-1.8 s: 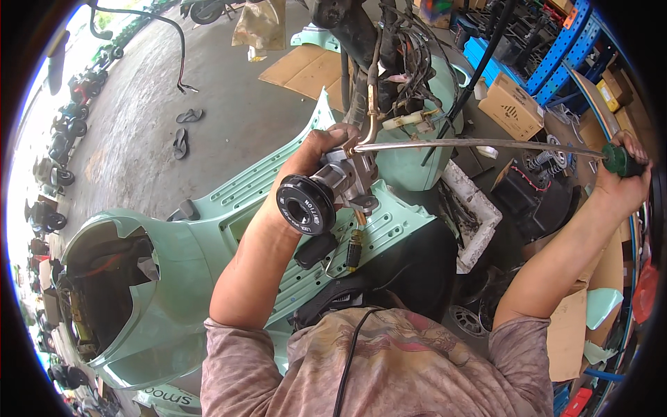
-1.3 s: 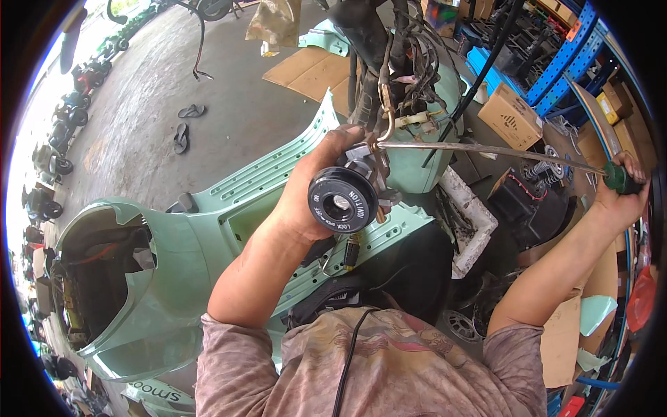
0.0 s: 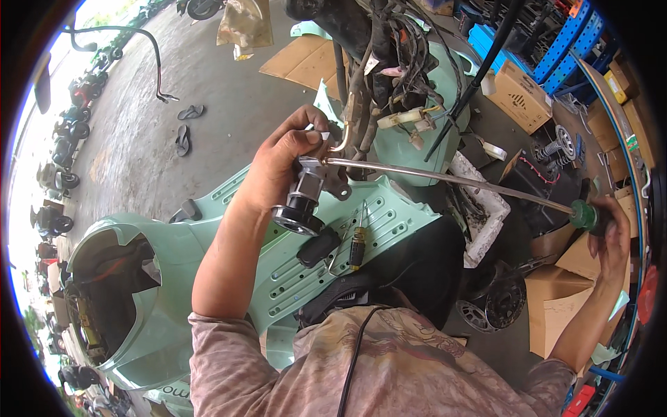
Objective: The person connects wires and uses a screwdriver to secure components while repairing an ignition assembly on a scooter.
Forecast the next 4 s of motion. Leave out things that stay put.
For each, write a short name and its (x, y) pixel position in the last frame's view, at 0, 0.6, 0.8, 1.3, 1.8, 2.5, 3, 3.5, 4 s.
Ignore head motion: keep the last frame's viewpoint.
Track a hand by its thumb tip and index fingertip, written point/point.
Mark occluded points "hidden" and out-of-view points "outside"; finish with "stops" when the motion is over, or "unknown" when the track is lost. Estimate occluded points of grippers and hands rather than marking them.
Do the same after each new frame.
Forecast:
silver ignition lock assembly with black cap: (310, 186) (278, 167) (278, 166) (280, 169) (333, 184) (280, 170) (339, 181) stops
long green-handled screwdriver: (469, 182) (437, 206) (440, 200) (445, 196) (483, 271) hidden hidden hidden hidden
left hand: (313, 136)/(324, 130) (295, 118)/(306, 118) (296, 109)/(304, 120) (296, 110)/(310, 119) (328, 164)/(318, 113) (290, 165)/(276, 109) (343, 177)/(313, 128) (338, 172)/(312, 121) (334, 170)/(312, 121)
right hand: (613, 230)/(595, 198) (570, 280)/(539, 261) (538, 289)/(553, 235) (553, 277)/(551, 232) (491, 285)/(486, 283) (453, 270)/(455, 262) (432, 237)/(432, 220) (385, 232)/(388, 222) (364, 250)/(365, 231)

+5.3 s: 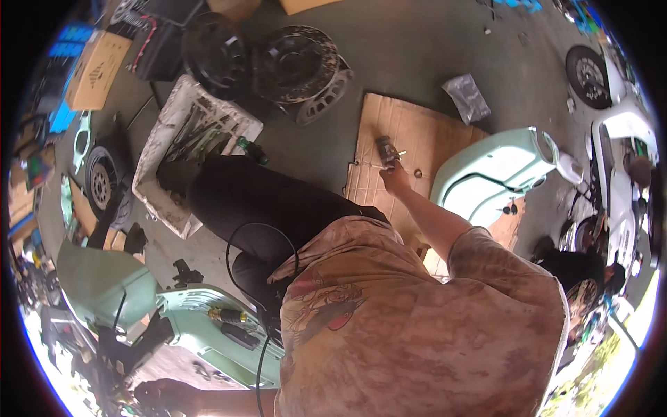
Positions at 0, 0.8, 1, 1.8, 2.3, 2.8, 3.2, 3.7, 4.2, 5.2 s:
black-headed keys on a ring: (511, 207) (508, 210) (509, 210) (400, 308) (157, 401) (151, 371) (158, 390) (158, 383) (155, 390) (149, 393)
left hand: (149, 406)/(131, 379) (114, 361)/(104, 334) (118, 359)/(107, 334) (147, 402)/(132, 381) (147, 402)/(136, 384) (157, 403)/(140, 381) (157, 411)/(143, 385) (157, 415)/(143, 390) (161, 416)/(142, 386) (157, 415)/(137, 384)
right hand: (379, 171)/(386, 163) (506, 205)/(510, 211) (509, 202)/(511, 199) (295, 228)/(282, 199) (165, 395)/(150, 380) (156, 372)/(144, 356) (173, 380)/(149, 373) (157, 384)/(158, 364) (167, 395)/(160, 372) (159, 390)/(155, 373)

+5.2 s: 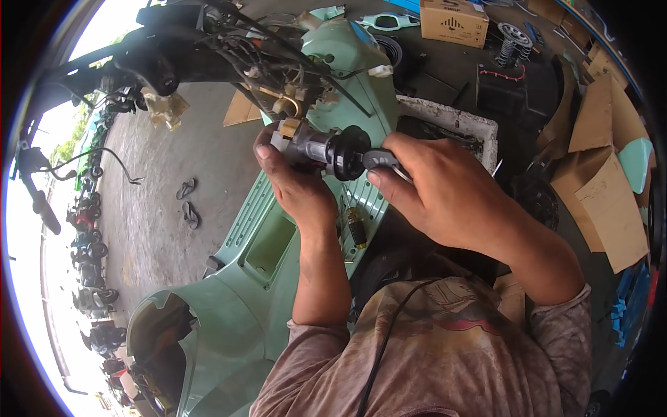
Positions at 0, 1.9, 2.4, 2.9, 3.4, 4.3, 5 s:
silver ignition lock assembly with black cap: (318, 146) (318, 156) (313, 159) (313, 159) (310, 161) (272, 169) (197, 81)
black-headed keys on a ring: (381, 162) (380, 180) (381, 180) (380, 183) (374, 184) (309, 207) (296, 51)
left hand: (254, 151)/(279, 122) (265, 159)/(283, 128) (259, 161)/(281, 129) (261, 160)/(280, 130) (257, 162)/(281, 132) (222, 164)/(251, 137) (197, 113)/(181, 105)
right hand: (377, 177)/(401, 175) (367, 196)/(388, 191) (367, 193)/(387, 194) (373, 194)/(379, 180) (362, 198)/(382, 199) (338, 237)/(336, 141) (236, 95)/(238, 46)

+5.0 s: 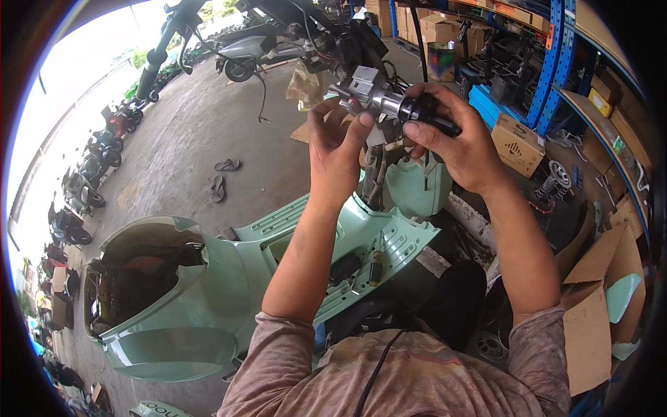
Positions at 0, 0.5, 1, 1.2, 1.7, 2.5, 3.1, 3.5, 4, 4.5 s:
silver ignition lock assembly with black cap: (377, 98) (387, 139) (366, 155) (359, 152) (383, 118) (375, 109) (369, 133) (363, 134) (322, 122) (326, 125)
black-headed keys on a ring: (443, 125) (448, 165) (415, 201) (398, 208) (390, 213) (352, 181) (344, 190) (328, 213) (299, 194) (300, 193)
left hand: (367, 115)/(340, 100) (351, 143)/(351, 112) (326, 120)/(336, 117) (325, 124)/(336, 111) (373, 57)/(387, 43) (335, 100)/(288, 64) (366, 153)/(361, 144) (355, 159)/(354, 155) (294, 151)/(315, 138) (294, 152)/(312, 138)
right hand: (409, 125)/(410, 98) (421, 178)/(418, 132) (390, 208)/(395, 177) (373, 212)/(384, 178) (406, 152)/(374, 133) (379, 124)/(355, 110) (422, 178)/(398, 168) (471, 90)/(457, 80) (401, 68)/(385, 60) (409, 96)/(398, 81)

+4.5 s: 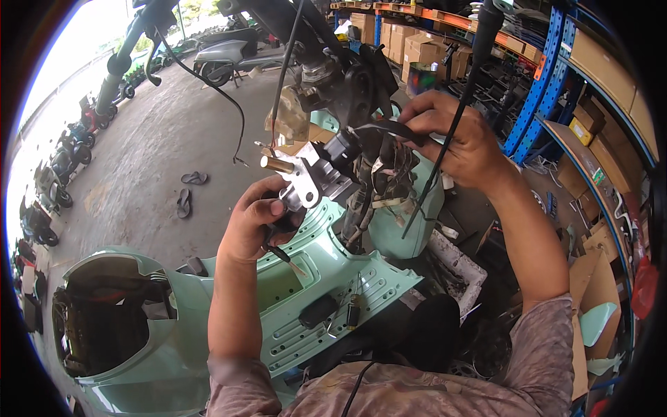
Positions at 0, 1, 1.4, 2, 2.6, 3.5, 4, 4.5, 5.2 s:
silver ignition lock assembly with black cap: (315, 175) (326, 186) (337, 192) (330, 197) (326, 195) (323, 167) (339, 170) (382, 168) (383, 149)
black-headed keys on a ring: (279, 252) (286, 264) (292, 270) (292, 270) (289, 271) (306, 275) (319, 267) (333, 269) (355, 270)
left hand: (274, 206)/(295, 184) (295, 214)/(295, 193) (311, 224)/(303, 198) (305, 224)/(301, 201) (300, 221)/(296, 198) (299, 197)/(324, 196) (320, 192)/(338, 196) (367, 184)/(357, 175) (348, 169)/(384, 195)
right hand: (415, 147)/(407, 131) (381, 128)/(384, 99) (378, 137)/(382, 101) (392, 128)/(381, 107) (398, 121)/(396, 101) (393, 106)/(383, 83) (429, 120)/(431, 98) (393, 208)/(419, 134) (396, 179)/(390, 97)

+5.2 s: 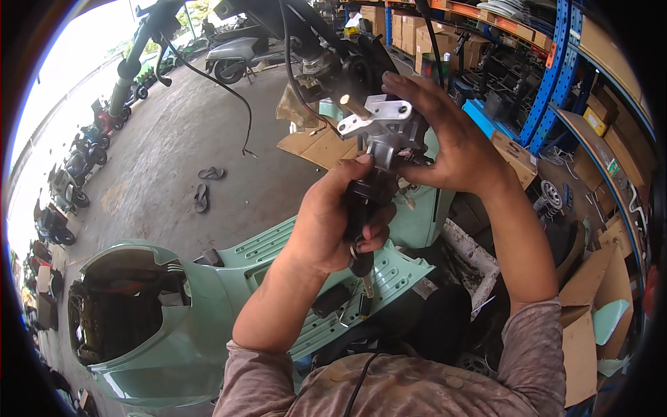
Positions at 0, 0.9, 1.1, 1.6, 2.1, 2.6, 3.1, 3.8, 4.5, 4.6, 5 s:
silver ignition lock assembly with black cap: (386, 136) (400, 160) (376, 144) (390, 140) (386, 158) (362, 157) (393, 143) (403, 142) (417, 177) (408, 179) (364, 173)
black-headed keys on a ring: (361, 255) (372, 286) (363, 264) (429, 264) (421, 264) (369, 259) (388, 254) (383, 232) hidden hidden hidden
left hand: (353, 156)/(389, 181) (382, 189)/(404, 183) (340, 161)/(393, 189) (382, 159)/(442, 151) (326, 143)/(340, 146) (303, 122)/(325, 133) (344, 94)/(358, 113) (393, 153)/(345, 110) (406, 227)/(396, 190) (390, 228)/(383, 183) (312, 196)/(331, 166)
right hand: (402, 165)/(386, 84) (410, 184)/(416, 125) (399, 175)/(390, 122) (394, 153)/(390, 101) (386, 164)/(366, 149) (377, 172)/(365, 132) (405, 184)/(414, 106) (420, 154)/(413, 101) (417, 202)/(443, 153) (409, 208)/(435, 160) (400, 174)/(410, 133)

